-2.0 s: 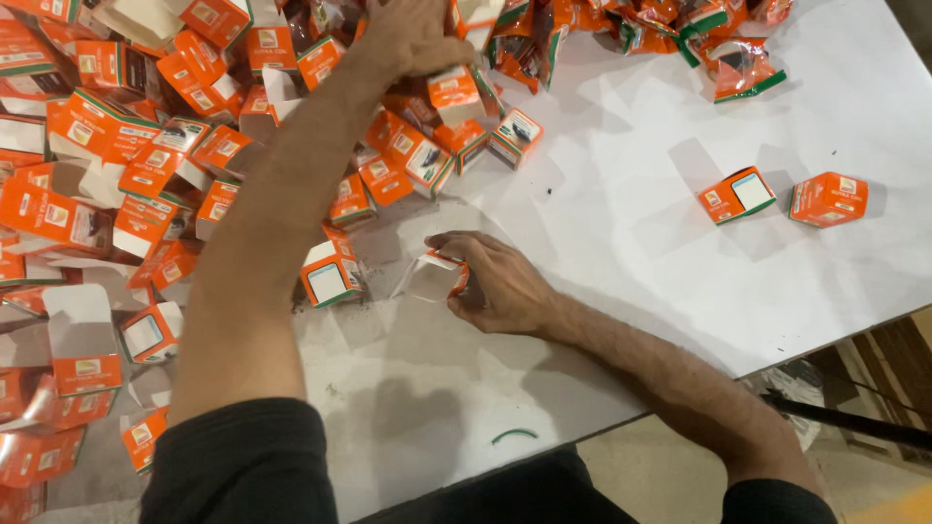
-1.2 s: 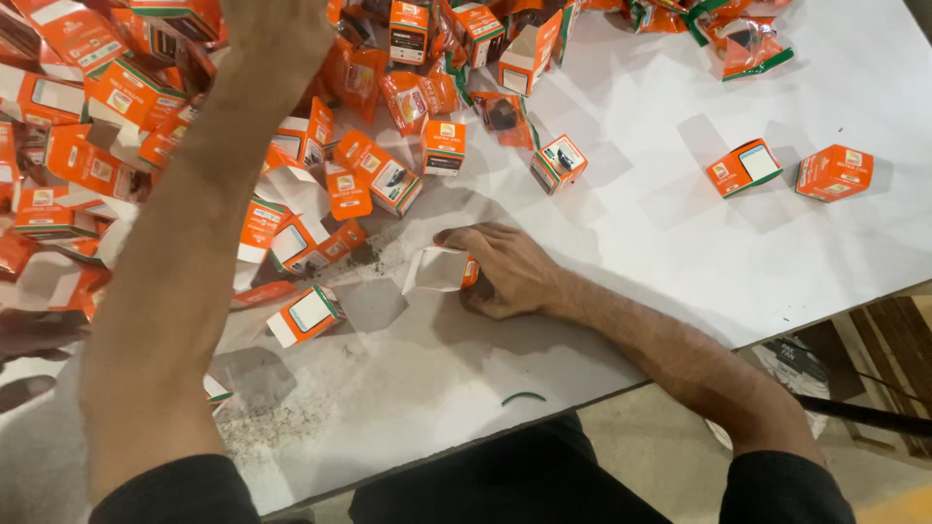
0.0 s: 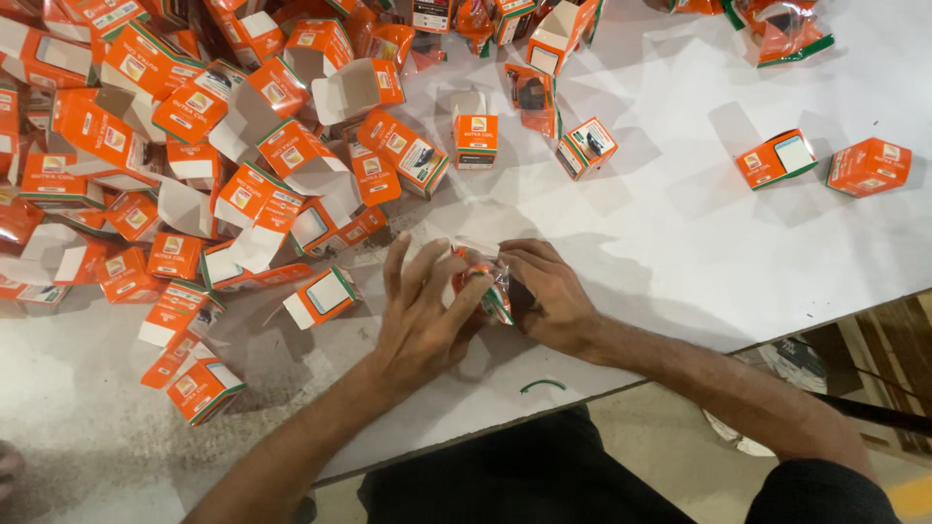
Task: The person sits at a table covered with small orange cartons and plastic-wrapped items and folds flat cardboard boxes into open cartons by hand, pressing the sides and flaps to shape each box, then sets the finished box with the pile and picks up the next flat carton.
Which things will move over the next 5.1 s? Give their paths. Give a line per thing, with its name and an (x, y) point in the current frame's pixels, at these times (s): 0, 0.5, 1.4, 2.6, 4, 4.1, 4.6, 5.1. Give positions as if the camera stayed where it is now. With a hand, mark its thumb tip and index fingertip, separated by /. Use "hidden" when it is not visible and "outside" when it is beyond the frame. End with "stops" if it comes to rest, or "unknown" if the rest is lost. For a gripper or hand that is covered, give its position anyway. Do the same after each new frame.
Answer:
small orange carton: (481, 279) (477, 289) (476, 269) (254, 300) stops
small orange carton: (475, 137) (475, 137) (475, 137) (483, 152) (478, 271) (478, 271) (482, 274) (472, 270)
orange and green plastic packet: (533, 99) (533, 99) (533, 99) (533, 99) (488, 281) (484, 277) (487, 272) hidden
left hand: (484, 310)/(482, 275) (479, 274)/(454, 235) (466, 274)/(476, 246) (451, 208)/(452, 176) (484, 262)/(456, 237) (483, 261)/(453, 231) (489, 271)/(477, 256) (474, 263)/(476, 252)
right hand: (506, 306)/(492, 260) (497, 311)/(493, 257) (516, 303)/(489, 263) (476, 191)/(484, 137) (501, 302)/(510, 241) (502, 301)/(513, 246) (503, 298)/(512, 249) (511, 289)/(492, 243)

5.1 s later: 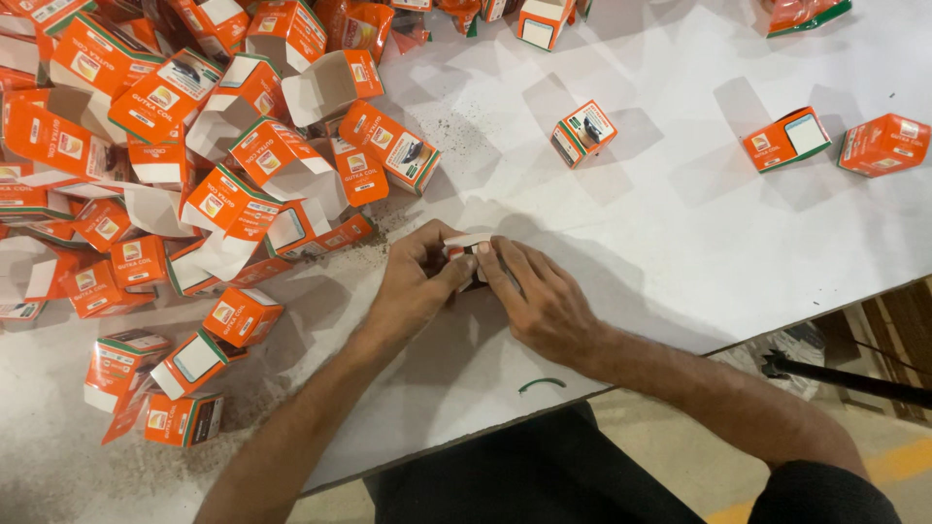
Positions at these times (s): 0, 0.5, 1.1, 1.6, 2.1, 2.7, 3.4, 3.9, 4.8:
small orange carton: (469, 265) (479, 271) (327, 276) (262, 283) stops
small orange carton: (395, 148) (395, 148) (395, 148) (508, 172) (462, 139) (505, 231) (486, 255) (477, 241) (484, 255)
small orange carton: (333, 87) (333, 87) (333, 87) (469, 127) (423, 108) (370, 44) stops
orange and green plastic packet: (361, 28) (361, 28) (361, 28) (375, 27) (390, 26) (429, 178) (484, 263) (475, 241) hidden
left hand: (470, 259)/(472, 246) (472, 291)/(471, 269) (371, 289)/(364, 258) (388, 38)/(365, 8) (396, 76)/(385, 55) (418, 217)/(420, 182) (475, 279)/(488, 243) (480, 241)/(467, 226) (478, 274)/(484, 239)
right hand: (510, 285)/(488, 239) (504, 283)/(505, 259) (435, 248)/(443, 165) (534, 188)/(514, 153) (455, 189)/(466, 106) (501, 264)/(509, 198) (491, 284)/(499, 236) (492, 274)/(504, 220) (510, 269)/(499, 238)

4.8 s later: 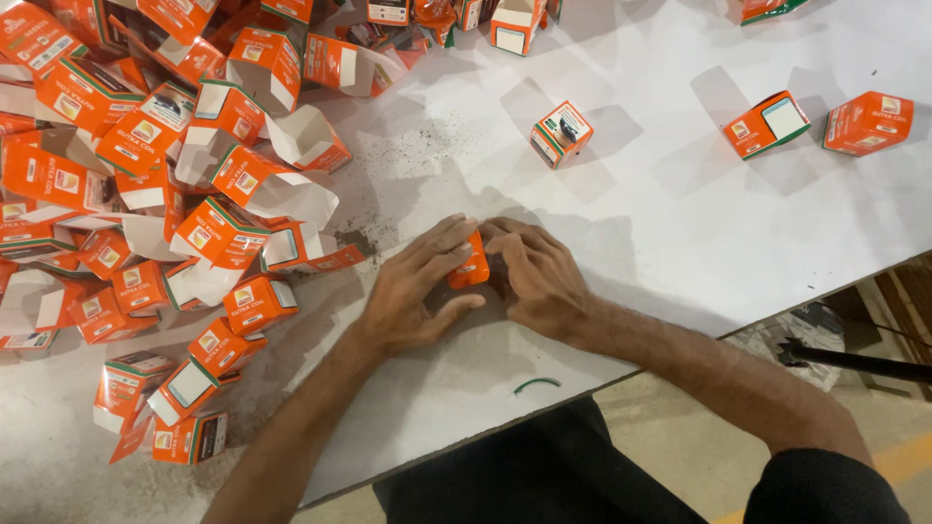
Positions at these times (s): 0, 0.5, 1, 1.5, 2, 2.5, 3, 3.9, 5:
small orange carton: (469, 259) (478, 258) (397, 291) (313, 325) (226, 361) stops
small orange carton: (561, 132) (561, 132) (452, 276) (215, 304) (224, 308) stops
small orange carton: (290, 246) (290, 246) (290, 246) (329, 280) (514, 205) (523, 183) (500, 233) (466, 249) (459, 239)
orange and green plastic packet: hidden hidden hidden hidden hidden hidden (448, 234) (471, 245) hidden
left hand: (467, 279)/(469, 244) (465, 291)/(459, 282) (459, 308)/(451, 268) (292, 315)/(227, 292) (503, 243)/(514, 153) (409, 76)/(390, 15) (457, 244)/(440, 219) (472, 237)/(464, 229) (457, 248)/(427, 222)
right hand: (501, 272)/(486, 242) (493, 272)/(494, 230) (473, 306)/(457, 226) (410, 253)/(381, 249) (517, 248)/(525, 165) (513, 221)/(531, 158) (500, 262)/(495, 213) (493, 270)/(487, 226) (492, 255)/(462, 217)

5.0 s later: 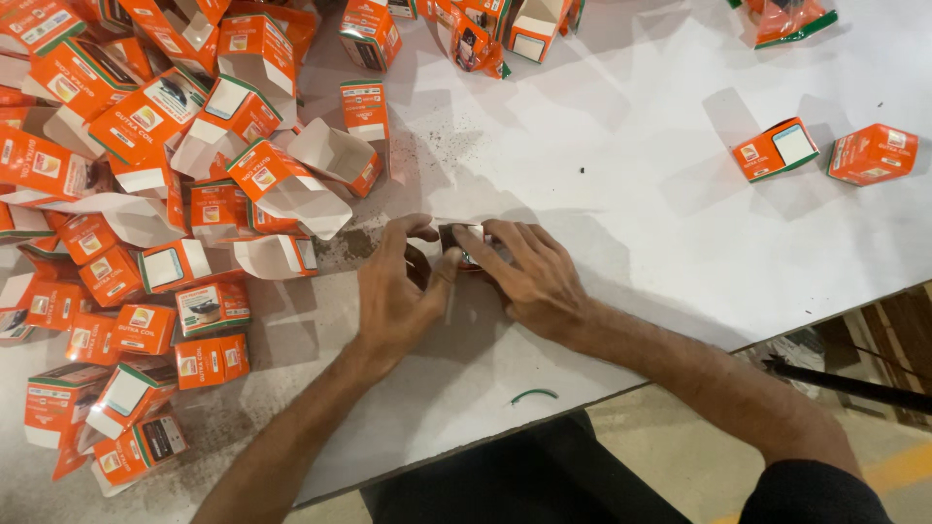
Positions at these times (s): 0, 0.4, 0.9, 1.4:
left hand: (458, 257)/(429, 229) (452, 231)/(440, 216) (454, 257)/(446, 233) (461, 277)/(457, 257)
right hand: (492, 266)/(465, 226) (481, 272)/(465, 232) (480, 276)/(469, 232) (487, 274)/(494, 248)

